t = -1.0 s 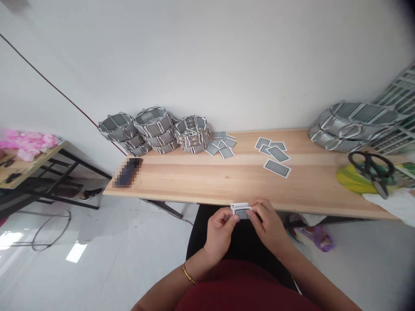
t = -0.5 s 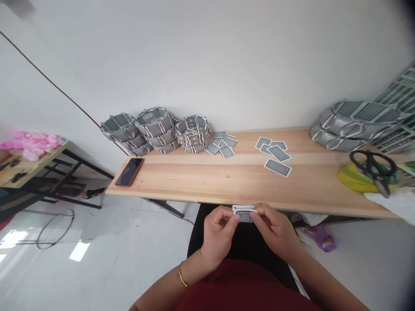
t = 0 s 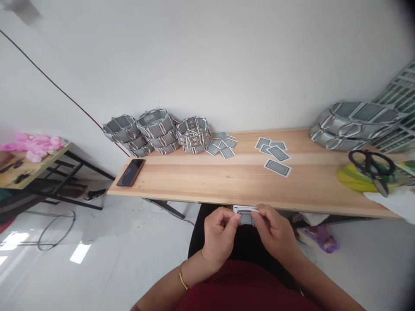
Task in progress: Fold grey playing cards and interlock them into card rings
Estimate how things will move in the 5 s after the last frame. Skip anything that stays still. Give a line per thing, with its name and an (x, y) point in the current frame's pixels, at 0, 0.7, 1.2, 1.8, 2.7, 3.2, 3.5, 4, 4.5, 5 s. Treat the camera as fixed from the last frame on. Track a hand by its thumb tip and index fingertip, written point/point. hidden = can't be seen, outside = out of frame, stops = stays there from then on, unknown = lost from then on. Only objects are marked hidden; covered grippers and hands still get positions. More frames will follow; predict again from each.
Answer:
grey playing card: (245, 215) (248, 218) (248, 219) (249, 232) (248, 224) (249, 222) (250, 223) (249, 219) (244, 213) (219, 165)
left hand: (239, 215)/(238, 223) (236, 216)/(234, 217) (240, 216)/(243, 215) (245, 222)/(243, 231) (243, 214)/(240, 223) (244, 213)/(241, 221) (245, 214)/(242, 222) (244, 213)/(242, 223) (244, 217)/(242, 226) (211, 174)/(209, 172)
right hand: (254, 214)/(257, 222) (254, 216)/(256, 224) (254, 215)/(258, 225) (249, 220)/(248, 219) (249, 217)/(254, 232) (247, 222)/(254, 236) (246, 224)/(253, 240) (243, 224)/(244, 236) (249, 210)/(257, 223) (271, 185)/(270, 181)

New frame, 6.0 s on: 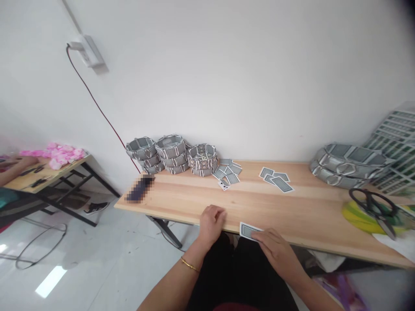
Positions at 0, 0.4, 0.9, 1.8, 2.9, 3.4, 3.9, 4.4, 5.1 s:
grey playing card (jack): (252, 232) (247, 226) (250, 240) (253, 235) (252, 236) (250, 236) (247, 240) (250, 241) (240, 217)
left hand: (224, 213)/(226, 214) (244, 226)/(246, 227) (249, 237)/(247, 230) (245, 242)/(246, 245) (243, 237)/(237, 240) (243, 237)/(235, 234) (256, 246)/(253, 254) (254, 247)/(240, 255) (236, 216)/(231, 226)
right hand: (259, 239)/(252, 236) (249, 230)/(246, 224) (263, 250)/(250, 238) (257, 239)/(260, 246) (255, 235)/(266, 238) (255, 236)/(263, 250) (252, 242)/(259, 255) (254, 244)/(258, 258) (262, 233)/(268, 247)

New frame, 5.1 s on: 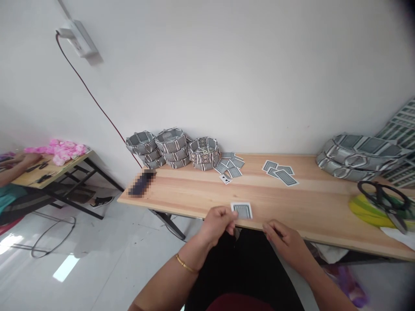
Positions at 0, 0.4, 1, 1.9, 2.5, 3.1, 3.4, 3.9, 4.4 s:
grey playing card (jack): (242, 211) (217, 177) stops
grey playing card (queen): (285, 177) (285, 177) (285, 177) (258, 218) (241, 212) (241, 202) (245, 197) (247, 201) (247, 201)
left hand: (238, 210)/(233, 220) (229, 197)/(228, 200) (233, 207)/(235, 209) (234, 207)/(236, 209) (243, 207)/(243, 210) (239, 202)/(235, 197) (240, 203)/(239, 197) (244, 202)/(241, 201) (242, 201)/(240, 204)
right hand: (265, 226)/(271, 240) (262, 222)/(267, 233) (277, 190)/(284, 182) (266, 231)/(257, 224) (257, 208)/(254, 197) (247, 210)/(242, 207) (248, 204)/(247, 207) (248, 203)/(251, 209) (246, 204)/(251, 208)

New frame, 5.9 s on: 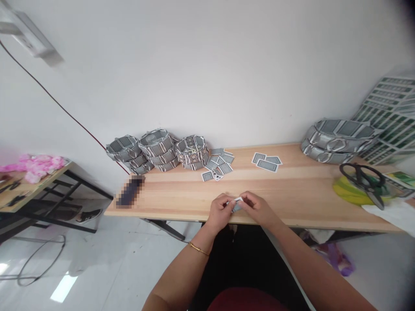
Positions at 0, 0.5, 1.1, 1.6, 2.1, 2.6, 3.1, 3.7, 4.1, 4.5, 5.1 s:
grey playing card (queen): (236, 204) (236, 203) (234, 201) (235, 200) (238, 200) (219, 183) stops
grey playing card: (267, 165) (267, 165) (267, 165) (267, 165) (267, 165) (267, 165) (267, 165) (267, 165) (256, 181) (251, 214) (231, 200)
left hand: (236, 201)/(237, 206) (234, 201)/(235, 206) (234, 201)/(235, 200) (238, 204)/(235, 206) (240, 208)/(238, 208) (224, 191)/(227, 192) (234, 199)/(234, 202) (218, 191)/(221, 193) (218, 191)/(221, 193) (218, 192)/(221, 194) (229, 197)/(230, 191)
right hand: (238, 202)/(242, 205) (236, 205)/(239, 211) (240, 202)/(246, 210) (241, 202)/(246, 210) (241, 203)/(238, 204) (244, 198)/(242, 200) (250, 195)/(249, 201) (251, 183)/(248, 181) (252, 191)/(252, 183) (254, 224)/(247, 216) (233, 201)/(231, 186)

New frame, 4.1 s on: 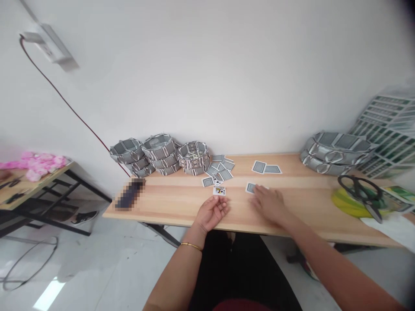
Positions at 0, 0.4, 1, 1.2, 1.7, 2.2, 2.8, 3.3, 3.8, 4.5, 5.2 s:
grey playing card: (256, 189) (251, 222) (231, 207) (227, 206) (233, 206) (237, 207) (237, 210) (235, 209) (235, 210) (235, 212) (232, 208)
left hand: (218, 197)/(221, 200) (218, 198)/(221, 201) (229, 204)/(230, 198) (225, 201)/(226, 196) (230, 205)/(235, 201) (236, 212)/(242, 204) (234, 209)/(241, 206) (231, 206)/(238, 208) (233, 207)/(240, 208) (237, 213)/(237, 219) (229, 207)/(232, 214)
right hand: (252, 199)/(252, 191) (254, 233)/(246, 224) (233, 209)/(231, 193) (231, 223)/(224, 203) (236, 211)/(239, 212) (237, 207)/(242, 213) (236, 208)/(245, 211) (238, 209)/(240, 209) (239, 207)/(241, 209) (239, 209)/(243, 214) (235, 210)/(241, 218)

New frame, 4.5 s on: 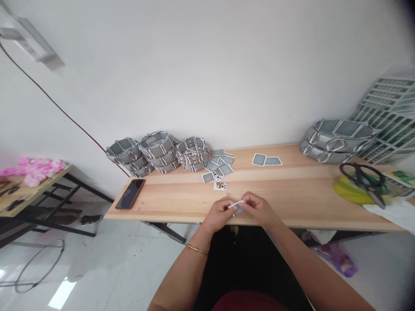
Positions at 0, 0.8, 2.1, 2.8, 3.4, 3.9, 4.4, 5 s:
grey playing card: (237, 206) (233, 203) (233, 202) (233, 201) (234, 202) (234, 202) (240, 198) (237, 201)
left hand: (239, 207)/(239, 213) (231, 201)/(234, 208) (230, 200)/(234, 205) (230, 200)/(234, 205) (231, 201)/(235, 205) (231, 201)/(235, 205) (232, 201)/(234, 208) (238, 207)/(237, 210)
right hand: (240, 203)/(244, 207) (237, 204)/(243, 212) (232, 210)/(239, 216) (234, 208)/(237, 216) (238, 203)/(241, 213) (238, 203)/(244, 213) (247, 196)/(250, 206) (245, 197)/(248, 207)

